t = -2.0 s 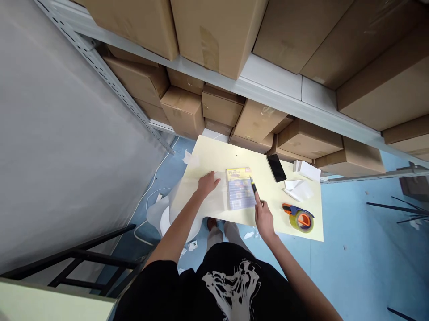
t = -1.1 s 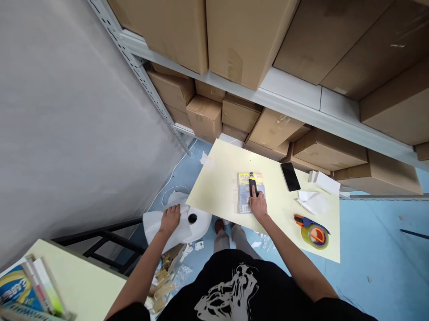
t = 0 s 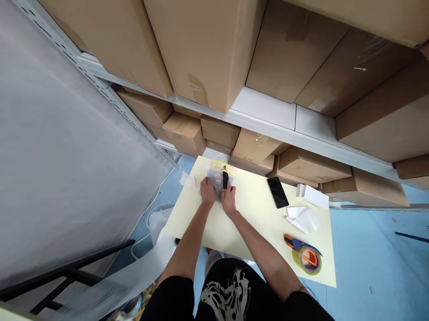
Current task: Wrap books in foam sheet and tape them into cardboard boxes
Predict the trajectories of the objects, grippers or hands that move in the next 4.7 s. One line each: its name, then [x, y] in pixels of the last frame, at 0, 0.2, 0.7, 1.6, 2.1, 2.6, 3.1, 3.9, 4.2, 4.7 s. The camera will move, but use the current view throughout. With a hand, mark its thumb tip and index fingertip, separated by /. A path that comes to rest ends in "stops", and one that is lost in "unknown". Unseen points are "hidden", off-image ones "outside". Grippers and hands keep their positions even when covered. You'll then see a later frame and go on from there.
black and yellow utility knife: [225, 180] [233, 182] [245, 201] [245, 201] [245, 201] [245, 201] [245, 201] [245, 201] [245, 201] hidden
left hand: [212, 187]/[211, 178] [212, 190]/[212, 179] [227, 231]/[229, 221] [223, 248]/[227, 237] [224, 245]/[227, 235] [224, 246]/[228, 235] [225, 253]/[229, 241] [230, 264]/[231, 250] [212, 296]/[214, 278] outside
right hand: [225, 191]/[228, 181] [233, 193]/[236, 183] [256, 202]/[261, 195] [270, 196]/[280, 192] [273, 197]/[281, 193] [280, 193]/[277, 184] [286, 210]/[279, 204] [232, 255]/[238, 263] [188, 316]/[202, 305] unknown

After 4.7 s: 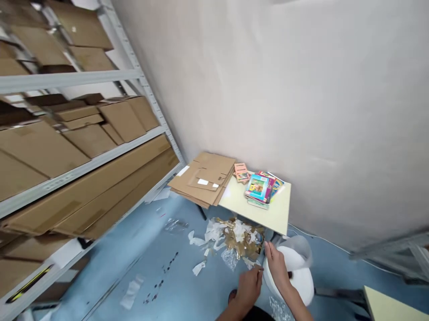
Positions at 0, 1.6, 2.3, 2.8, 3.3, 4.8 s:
long cardboard box with white label: [198, 178] [187, 172] [174, 176] [160, 179] [142, 183] [271, 215]
left hand: [260, 272]/[265, 271] [188, 184]/[190, 184] [162, 174]/[165, 176] unknown
right hand: [266, 244]/[263, 252] [197, 192]/[197, 184] [197, 175]/[198, 172] [181, 175]/[186, 175] [198, 165]/[200, 168] unknown

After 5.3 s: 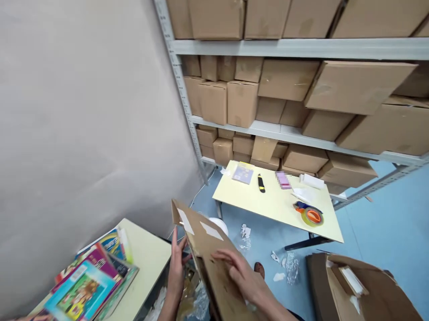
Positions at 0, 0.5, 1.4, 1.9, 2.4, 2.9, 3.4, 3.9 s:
long cardboard box with white label: [214, 259] [267, 214] [275, 179] [267, 172] [268, 187] [273, 169] [274, 167] [272, 164]
left hand: [178, 242]/[175, 230] [248, 209]/[234, 201] [258, 170]/[251, 164] [251, 181]/[243, 175] [232, 167]/[229, 165] [244, 153]/[235, 151] [247, 146]/[242, 141] [254, 139]/[252, 143]
right hand: [231, 270]/[218, 252] [286, 250]/[263, 215] [298, 179]/[291, 180] [311, 163]/[315, 168] [310, 153]/[311, 159] [306, 156]/[304, 152] [309, 155]/[307, 148] [296, 162]/[291, 162]

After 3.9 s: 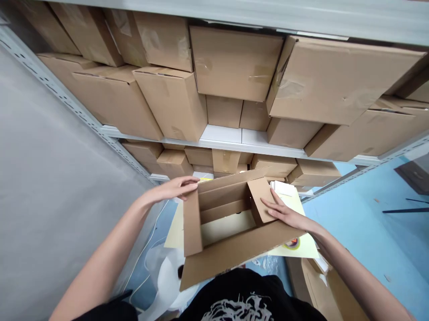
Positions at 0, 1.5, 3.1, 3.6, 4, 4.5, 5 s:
long cardboard box with white label: [235, 223] [226, 237] [225, 220] [226, 220] [227, 219] [229, 218] [224, 222]
blue and orange tape dispenser: [292, 243] [292, 243] [292, 243] [292, 243] [281, 229] [279, 224] [278, 226]
left hand: [198, 187]/[201, 183] [175, 222]/[179, 212] [200, 217]/[198, 201] unknown
right hand: [268, 212]/[261, 200] [272, 243]/[281, 224] [261, 217]/[266, 196] [293, 214]/[291, 204] [280, 241]/[287, 220] [281, 230]/[285, 217] [274, 237]/[286, 221]

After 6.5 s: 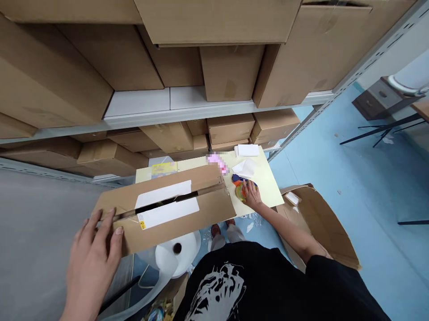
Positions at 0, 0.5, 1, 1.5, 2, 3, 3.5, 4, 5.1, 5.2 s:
blue and orange tape dispenser: [242, 188] [241, 185] [245, 186] [247, 186] [246, 186] [250, 188] [250, 188] [250, 186] [258, 183] [257, 184]
left hand: [119, 230]/[112, 206] [121, 228]/[116, 207] [121, 224]/[116, 204] [123, 223]/[112, 201] [208, 272]/[222, 258] [248, 192]/[248, 193] [249, 195]/[248, 195] [251, 189]/[252, 189] [259, 187]/[262, 187] unknown
right hand: [244, 200]/[244, 180] [238, 196]/[238, 179] [246, 198]/[244, 184] [257, 193]/[249, 191] [250, 195]/[243, 193] [253, 199]/[250, 195] [253, 201]/[251, 197] [250, 198]/[251, 194] [263, 203]/[262, 195] [264, 203]/[262, 202]

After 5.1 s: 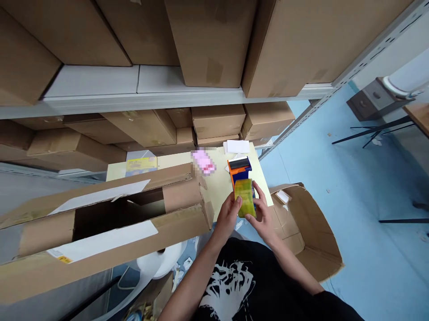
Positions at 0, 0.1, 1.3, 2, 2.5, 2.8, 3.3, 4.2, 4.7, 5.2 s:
blue and orange tape dispenser: [243, 189] [241, 190] [250, 200] [250, 191] [256, 191] [267, 193] [268, 202] [267, 205] [268, 199] [265, 200]
right hand: [246, 214]/[246, 203] [247, 214]/[246, 211] [243, 234]/[246, 206] [262, 199]/[251, 196] [265, 198]/[257, 193] [274, 199]/[267, 196] [275, 205]/[266, 203] [273, 207]/[266, 204] [275, 203]/[269, 199] [272, 202]/[269, 201]

